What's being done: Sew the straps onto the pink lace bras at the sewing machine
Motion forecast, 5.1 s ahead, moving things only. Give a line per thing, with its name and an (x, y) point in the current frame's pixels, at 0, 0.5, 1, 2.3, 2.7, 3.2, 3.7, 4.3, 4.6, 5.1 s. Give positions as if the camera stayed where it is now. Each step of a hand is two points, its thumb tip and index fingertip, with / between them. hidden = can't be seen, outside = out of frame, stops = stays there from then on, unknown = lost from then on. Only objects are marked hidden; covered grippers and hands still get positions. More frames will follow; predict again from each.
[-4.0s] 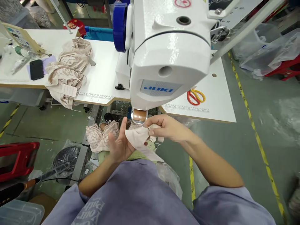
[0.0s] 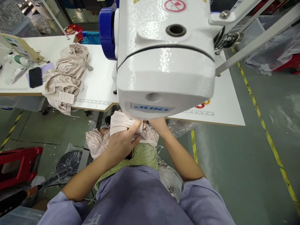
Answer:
pink lace bra: (131, 127) (130, 129) (143, 145) (144, 141) (146, 142) (138, 144) stops
red and yellow scissors: (202, 104) (202, 104) (202, 104) (202, 104) (196, 96) (169, 159) (144, 164) (143, 167) (140, 165) (144, 166)
left hand: (137, 136)/(139, 121) (138, 137)/(131, 118) (154, 174)/(145, 145) (139, 145)/(136, 153) (138, 143)/(135, 153) (130, 140)/(130, 147) (130, 144)/(131, 152) stops

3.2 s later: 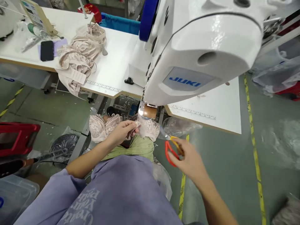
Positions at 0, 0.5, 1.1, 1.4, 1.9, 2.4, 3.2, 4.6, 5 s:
pink lace bra: (145, 128) (144, 127) (142, 128) (142, 127) (144, 128) (144, 127) (144, 128) (141, 117) (140, 115)
red and yellow scissors: (172, 145) (151, 144) (148, 147) (146, 145) (150, 147) (150, 145) (209, 105) stops
left hand: (139, 124)/(137, 131) (138, 128)/(136, 135) (137, 126)/(133, 133) (136, 125)/(134, 132) (137, 127)/(134, 135) (136, 128)/(134, 135) (140, 128)/(139, 136) (145, 130)/(149, 114) (143, 127)/(147, 111)
right hand: (171, 151)/(172, 141) (152, 148)/(151, 140) (150, 152)/(150, 142) (148, 147)/(146, 138) (152, 149)/(149, 141) (151, 148)/(149, 140) (166, 126)/(167, 117) (159, 101)/(157, 97) (157, 98)/(152, 100)

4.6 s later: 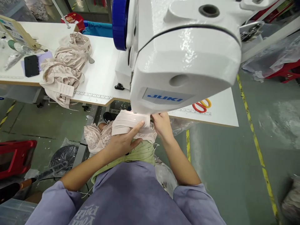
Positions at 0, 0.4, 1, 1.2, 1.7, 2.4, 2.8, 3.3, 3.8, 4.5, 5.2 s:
pink lace bra: (134, 126) (133, 124) (133, 124) (133, 124) (133, 125) (135, 125) (137, 124) (147, 143) (152, 147) (146, 147) (150, 150)
left hand: (140, 139)/(142, 122) (137, 136)/(139, 119) (137, 135)/(140, 119) (136, 135)/(140, 119) (135, 135)/(135, 119) (139, 137)/(140, 119) (142, 139)/(135, 116) (153, 174)/(153, 150) (151, 162)/(159, 151) (140, 157)/(137, 161) (149, 164)/(143, 140)

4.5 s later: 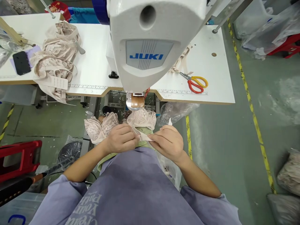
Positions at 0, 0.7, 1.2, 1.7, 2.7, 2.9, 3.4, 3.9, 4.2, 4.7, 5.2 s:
pink lace bra: (142, 127) (146, 128) (176, 126) (139, 119) (157, 109) (157, 109) (157, 109) hidden hidden hidden hidden
pink lace bra: (101, 128) (101, 128) (101, 128) (99, 131) (164, 135) (159, 125) (151, 129) (160, 144) (151, 159) (143, 114) (135, 106)
pink bra strap: hidden hidden hidden hidden hidden hidden (177, 49) (149, 95) (149, 123) (148, 99) (139, 102)
left hand: (137, 137)/(135, 141) (147, 143)/(139, 121) (122, 121)/(127, 116) (112, 132)/(112, 127) (147, 122)/(145, 129) (147, 123)/(143, 131) (145, 125)/(141, 133) (143, 122)/(144, 122) (150, 130)/(149, 138) (133, 107)/(135, 99) (133, 109)/(134, 100)
right hand: (150, 138)/(146, 140) (153, 125)/(150, 129) (246, 121)/(234, 114) (145, 129)/(149, 113) (162, 107)/(162, 110) (167, 52)/(166, 56) (170, 42)/(170, 50) (147, 111)/(148, 117) (151, 120)/(146, 125) (150, 96)/(150, 97) (139, 87)/(140, 88)

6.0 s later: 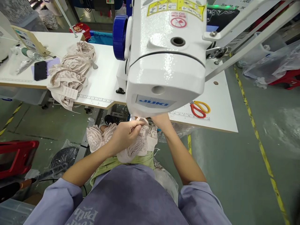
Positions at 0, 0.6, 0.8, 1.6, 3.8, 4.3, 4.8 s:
pink lace bra: (137, 142) (138, 141) (138, 141) (140, 136) (145, 131) (140, 130) (141, 133)
left hand: (139, 126)/(144, 123) (140, 126)/(145, 123) (140, 126)/(145, 123) (131, 126)/(135, 122) (145, 135)/(147, 123) (127, 120)/(128, 116) (131, 121)/(128, 124)
right hand: (144, 108)/(143, 107) (144, 108)/(145, 110) (145, 108)/(148, 112) (142, 104)/(144, 108) unknown

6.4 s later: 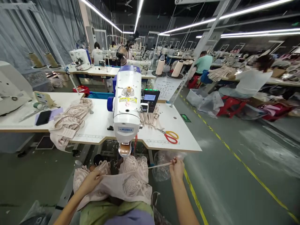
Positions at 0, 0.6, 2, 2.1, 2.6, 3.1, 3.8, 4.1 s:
pink lace bra: (124, 186) (125, 197) (124, 196) (124, 195) (127, 195) (129, 185) (129, 180) (129, 181)
pink bra strap: (158, 166) (127, 181) hidden hidden hidden (130, 172) stops
right hand: (176, 154)/(178, 159) (126, 186)/(129, 184) (127, 193)/(126, 197) (127, 191)/(126, 195) (129, 185)/(126, 186) (132, 175)/(130, 175) (131, 170)/(130, 175) (131, 172)/(130, 178)

